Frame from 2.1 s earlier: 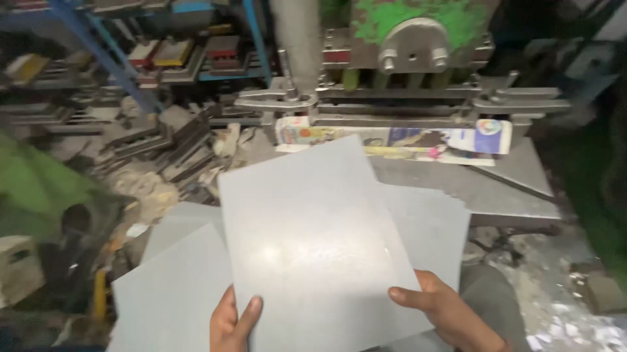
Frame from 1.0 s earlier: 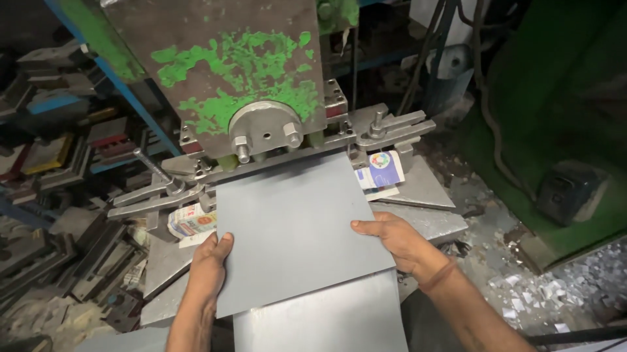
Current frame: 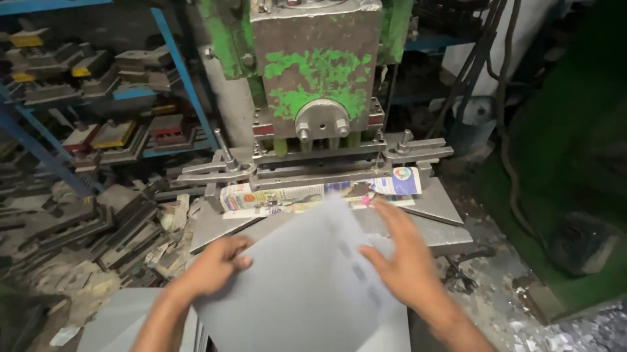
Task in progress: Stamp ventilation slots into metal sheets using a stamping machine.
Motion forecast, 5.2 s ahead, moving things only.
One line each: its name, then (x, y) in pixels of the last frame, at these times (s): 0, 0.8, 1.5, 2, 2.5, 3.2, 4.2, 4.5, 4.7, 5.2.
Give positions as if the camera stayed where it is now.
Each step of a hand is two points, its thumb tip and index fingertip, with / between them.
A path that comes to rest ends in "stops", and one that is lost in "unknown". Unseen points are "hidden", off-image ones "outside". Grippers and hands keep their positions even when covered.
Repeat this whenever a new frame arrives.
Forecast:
grey metal sheet: (299, 288) (328, 213) (328, 213) (329, 234) (343, 290) stops
grey metal sheet: (158, 320) (158, 320) (158, 320) (158, 320) (214, 298) (327, 211) (330, 210) (315, 244) (291, 284) (328, 240)
left hand: (246, 264)/(258, 253) (267, 231)/(276, 230) (271, 223)/(277, 224) unknown
right hand: (361, 251)/(374, 204) (385, 205)/(378, 211) (383, 217)/(380, 220) (393, 261)/(380, 250) (357, 287)/(341, 293) (384, 218)/(377, 216) (380, 214)/(376, 214) (392, 268)/(389, 256) (328, 255)/(330, 203) (392, 231)/(385, 237)

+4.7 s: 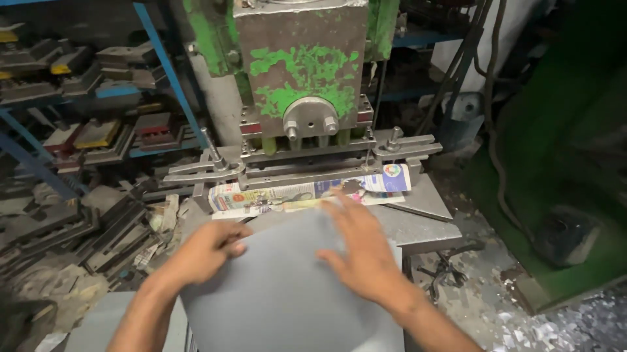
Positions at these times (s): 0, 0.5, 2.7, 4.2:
grey metal sheet: (284, 288) (322, 240) (336, 305) (336, 305)
grey metal sheet: (103, 325) (103, 325) (225, 289) (320, 222)
left hand: (239, 251)/(252, 242) (264, 270)/(266, 261) outside/(273, 320) (264, 212)/(268, 212)
right hand: (321, 257)/(322, 204) (385, 230)/(379, 235) (270, 324)/(255, 322) (367, 194)/(364, 193)

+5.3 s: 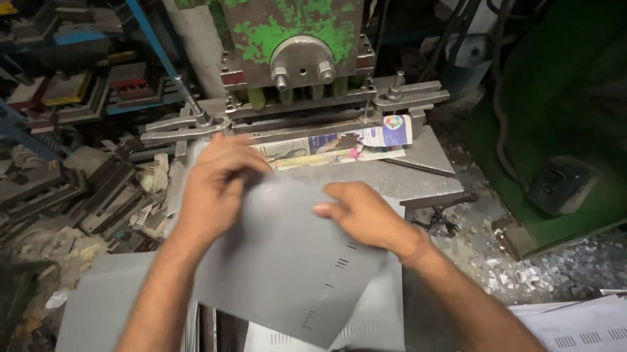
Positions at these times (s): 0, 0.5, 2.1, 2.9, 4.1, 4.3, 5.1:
grey metal sheet: (284, 254) (322, 175) (326, 282) stops
grey metal sheet: (108, 303) (108, 303) outside (325, 210) (313, 168) (315, 168) (314, 224)
left hand: (249, 175)/(258, 173) (261, 189)/(267, 195) outside (262, 212)/(267, 213) (255, 157)/(259, 157) (255, 159)/(256, 159) (235, 198)/(208, 167)
right hand: (320, 213)/(334, 212) (382, 164)/(382, 173) (385, 278)/(387, 262) (383, 194)/(379, 198) (363, 146)/(361, 148) (366, 148)/(365, 151) (369, 199)/(367, 207)

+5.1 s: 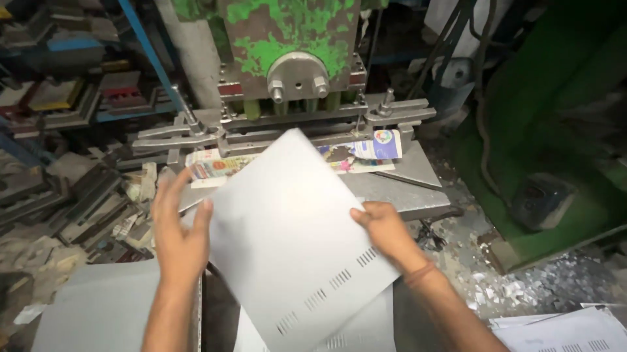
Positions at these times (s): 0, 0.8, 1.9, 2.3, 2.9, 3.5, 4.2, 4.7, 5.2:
grey metal sheet: (299, 240) (301, 186) (308, 280) (323, 275) stops
grey metal sheet: (98, 313) (98, 313) (180, 271) (206, 258) (298, 194) (300, 193) (273, 269) (305, 188) (300, 192)
left hand: (220, 213)/(193, 182) (236, 196)/(243, 190) unknown
right hand: (353, 214)/(351, 222) (354, 176)/(346, 177) (380, 281)/(385, 256) (338, 231)/(320, 243) (359, 169)/(359, 166) (358, 165)/(354, 164) (315, 237)/(318, 230) (367, 171)/(359, 174) (359, 164)/(351, 159)

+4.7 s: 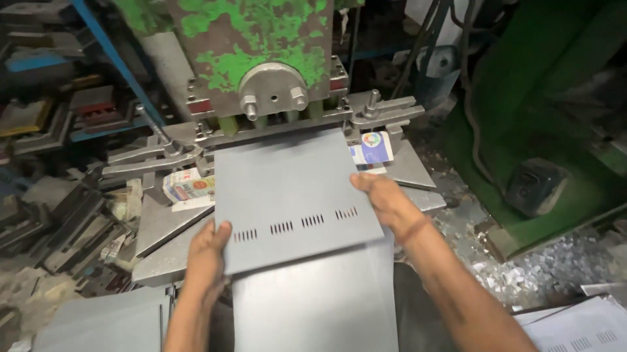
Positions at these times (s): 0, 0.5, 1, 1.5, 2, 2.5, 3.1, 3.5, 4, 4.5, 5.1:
grey metal sheet: (292, 200) (290, 202) (290, 198) (289, 214) (316, 293) stops
grey metal sheet: (103, 327) (103, 327) (103, 327) (103, 327) hidden hidden (288, 201) (289, 199) (288, 194) (263, 259) (275, 240)
left hand: (226, 227)/(232, 218) (228, 224)/(235, 214) (228, 217)/(235, 208) (29, 287)/(28, 268) unknown
right hand: (356, 180)/(348, 182) (347, 173)/(338, 167) (346, 168)/(339, 163) (356, 202)/(346, 196) (341, 268)/(337, 256) (332, 267)/(313, 282) (350, 180)/(348, 181) (342, 172)/(343, 170) (341, 166)/(343, 168) (349, 240)/(350, 223) (351, 217)/(343, 224)

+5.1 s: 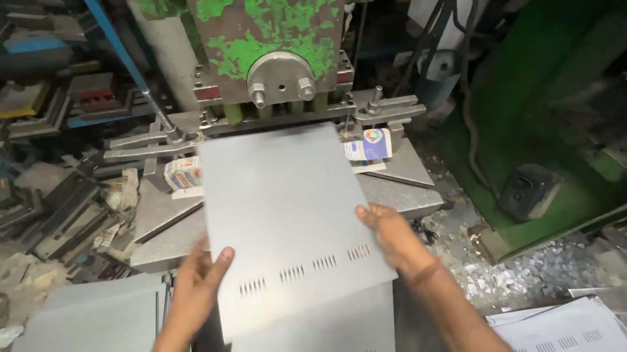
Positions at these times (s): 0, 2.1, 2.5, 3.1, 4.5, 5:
grey metal sheet: (289, 227) (328, 258) stops
grey metal sheet: (93, 318) hidden (299, 214) (282, 238) (300, 194) (301, 193)
right hand: (361, 210)/(353, 217) (332, 253)/(320, 271) (364, 203)/(357, 203) (309, 327)/(313, 286) (354, 166)/(356, 168) (357, 166)/(356, 168)

